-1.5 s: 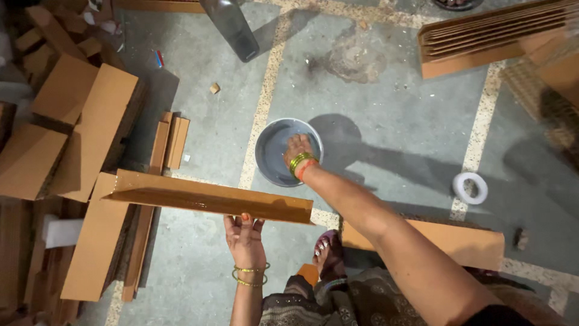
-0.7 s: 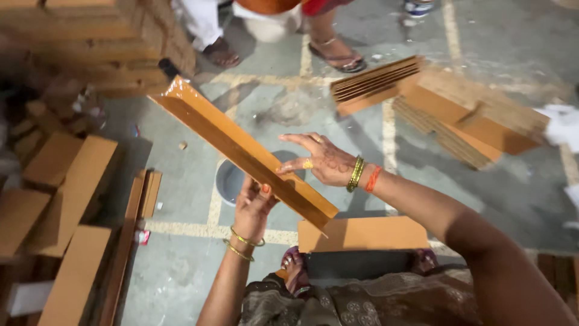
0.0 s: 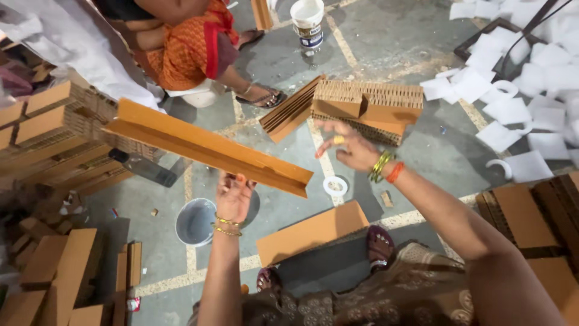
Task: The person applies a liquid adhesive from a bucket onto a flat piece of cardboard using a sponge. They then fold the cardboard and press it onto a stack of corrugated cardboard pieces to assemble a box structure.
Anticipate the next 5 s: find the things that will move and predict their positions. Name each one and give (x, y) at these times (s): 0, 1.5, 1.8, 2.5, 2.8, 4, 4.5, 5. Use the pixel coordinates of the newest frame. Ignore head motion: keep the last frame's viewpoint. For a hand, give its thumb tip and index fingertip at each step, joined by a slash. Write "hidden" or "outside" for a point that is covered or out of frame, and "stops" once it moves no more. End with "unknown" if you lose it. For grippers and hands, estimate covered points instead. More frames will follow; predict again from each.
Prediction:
L-shaped brown cardboard strip: (210, 148) (292, 154) (289, 151) (244, 165) (229, 167) (215, 173) (231, 174) (259, 177)
left hand: (241, 179)/(235, 168) (319, 209)/(316, 201) (312, 205)/(311, 189) (280, 185)/(272, 177) (268, 188)/(253, 184) (253, 194)/(241, 192) (284, 192)/(275, 186) (306, 200)/(303, 190)
right hand: (341, 155)/(320, 153) (265, 189)/(264, 137) (269, 188)/(268, 137) (343, 193)/(323, 166) (343, 212)/(333, 173) (345, 187)/(342, 155) (320, 219)/(319, 172) (315, 228)/(312, 185)

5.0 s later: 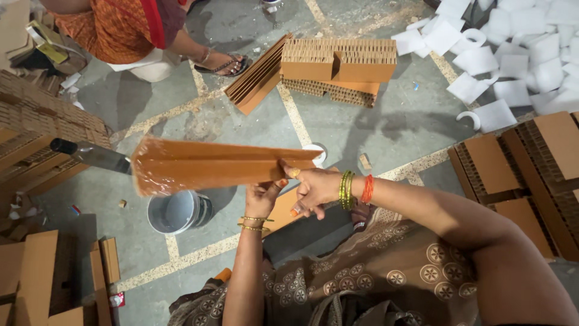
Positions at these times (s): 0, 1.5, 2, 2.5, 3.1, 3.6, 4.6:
L-shaped brown cardboard strip: (231, 165) (256, 160) (213, 165) (241, 165) (162, 182) (177, 178) (215, 168)
left hand: (284, 181)/(279, 171) (292, 190)/(292, 183) (266, 182)/(260, 178) (285, 197)/(272, 190) (207, 197)/(193, 191) (217, 188)/(212, 186) (277, 183)/(268, 171)
right hand: (295, 210)/(287, 164) (304, 212)/(278, 177) (318, 205)/(287, 169) (275, 221)/(286, 211) (328, 180)/(316, 146) (307, 198)/(291, 158) (282, 225)/(269, 165)

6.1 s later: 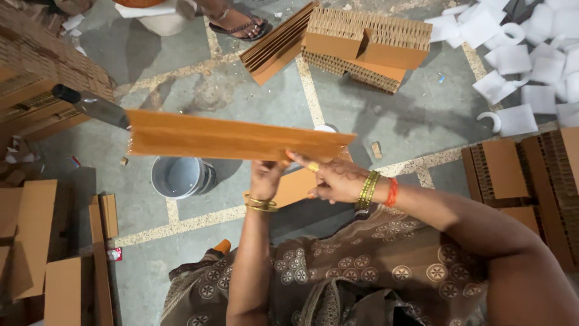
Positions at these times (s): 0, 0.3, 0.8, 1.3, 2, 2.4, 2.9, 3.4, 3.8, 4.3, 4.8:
L-shaped brown cardboard strip: (240, 140) (210, 143) (245, 140) (215, 146) (156, 165) (120, 193) (109, 190) (113, 200) (118, 215) (172, 174) (223, 138)
left hand: (288, 162)/(285, 156) (256, 157)/(244, 150) (292, 164)/(286, 156) (265, 161)/(255, 154) (181, 151)/(171, 148) (137, 177)/(129, 179) (121, 179)/(112, 183) (129, 181)/(117, 191) (143, 175)/(130, 191) (213, 145)/(192, 144) (275, 124)/(264, 118)
right hand: (311, 196)/(291, 150) (334, 167)/(317, 134) (305, 199)/(323, 196) (342, 160)/(337, 139) (329, 170)/(316, 154) (296, 166)/(286, 155) (204, 160)/(196, 148) (215, 165)/(223, 162) (194, 119)/(200, 134) (229, 124)/(218, 110) (290, 140)/(276, 96)

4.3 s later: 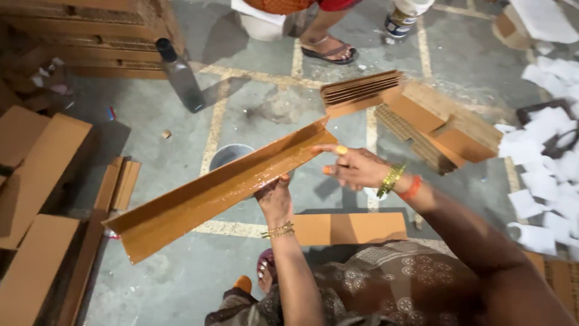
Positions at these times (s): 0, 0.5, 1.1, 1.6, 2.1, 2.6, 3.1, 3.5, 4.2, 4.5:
L-shaped brown cardboard strip: (231, 184) (301, 174) (321, 181) (300, 184) (303, 174) (331, 182) (349, 178) (378, 167) (386, 164) (375, 153)
left hand: (286, 175)/(262, 163) (355, 184)/(346, 174) (364, 194)/(365, 188) (358, 198)/(356, 192) (352, 193)/(345, 184) (366, 205)/(367, 194) (383, 206)/(374, 185) (390, 213)/(393, 192) (382, 222)/(390, 196) (377, 213)/(381, 192)
right hand: (324, 170)/(314, 148) (379, 213)/(380, 166) (372, 244)/(371, 189) (401, 228)/(409, 182) (406, 225)/(413, 178) (382, 249)/(387, 194) (369, 238)/(367, 200) (437, 186)/(407, 174) (437, 184)/(406, 178) (425, 194)/(396, 193)

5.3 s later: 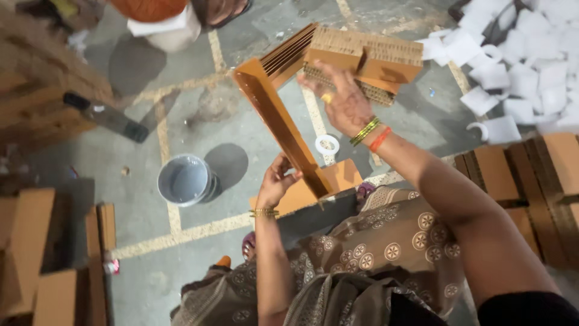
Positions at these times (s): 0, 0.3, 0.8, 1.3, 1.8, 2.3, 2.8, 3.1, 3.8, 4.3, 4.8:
L-shaped brown cardboard strip: (283, 129) (250, 155) (287, 161) (291, 155) (275, 152) (265, 144) (302, 136) (302, 137) (255, 134) (286, 132) (272, 137)
left hand: (301, 175)/(297, 154) (269, 163)/(264, 159) (302, 164)/(299, 159) (297, 168)/(293, 164) (282, 167)/(277, 160) (281, 166)/(276, 152) (314, 175)/(313, 151) (315, 181)/(312, 153) (292, 173)/(283, 154) (311, 176)/(306, 154) (296, 172)/(290, 154)
right hand: (328, 96)/(296, 82) (291, 131)/(269, 114) (211, 186)/(207, 175) (206, 187)/(208, 185) (194, 155)/(192, 171) (285, 130)/(266, 128) (327, 96)/(293, 97) (334, 112)/(301, 118) (350, 154)/(320, 154) (299, 99)/(267, 116) (335, 147)/(304, 167)

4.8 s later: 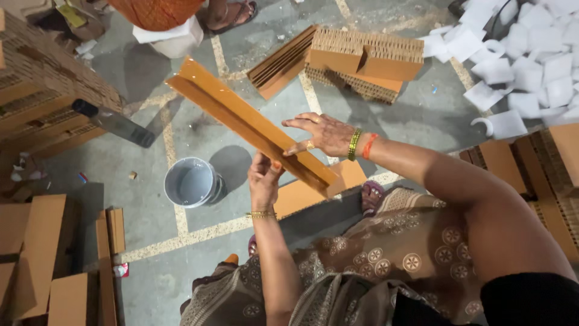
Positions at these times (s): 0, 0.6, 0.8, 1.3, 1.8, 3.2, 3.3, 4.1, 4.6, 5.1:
L-shaped brown cardboard strip: (255, 129) (216, 151) (215, 157) (216, 163) (244, 151) (264, 139) (265, 140) (289, 122) (299, 119) (292, 157)
left hand: (278, 162)/(274, 145) (248, 166)/(236, 154) (253, 164)/(240, 153) (262, 161)/(250, 153) (292, 158)/(281, 148) (263, 150)/(264, 145) (266, 151)/(265, 147) (278, 153)/(272, 147) (200, 174)/(201, 161) (226, 183)/(232, 180)
right hand: (316, 138)/(286, 157) (338, 139)/(306, 134) (326, 154)/(291, 148) (329, 149)/(303, 132) (308, 160)/(281, 154) (336, 129)/(336, 90) (333, 131)/(330, 90) (346, 102)/(352, 69) (356, 88)/(358, 82) (343, 126)/(355, 122)

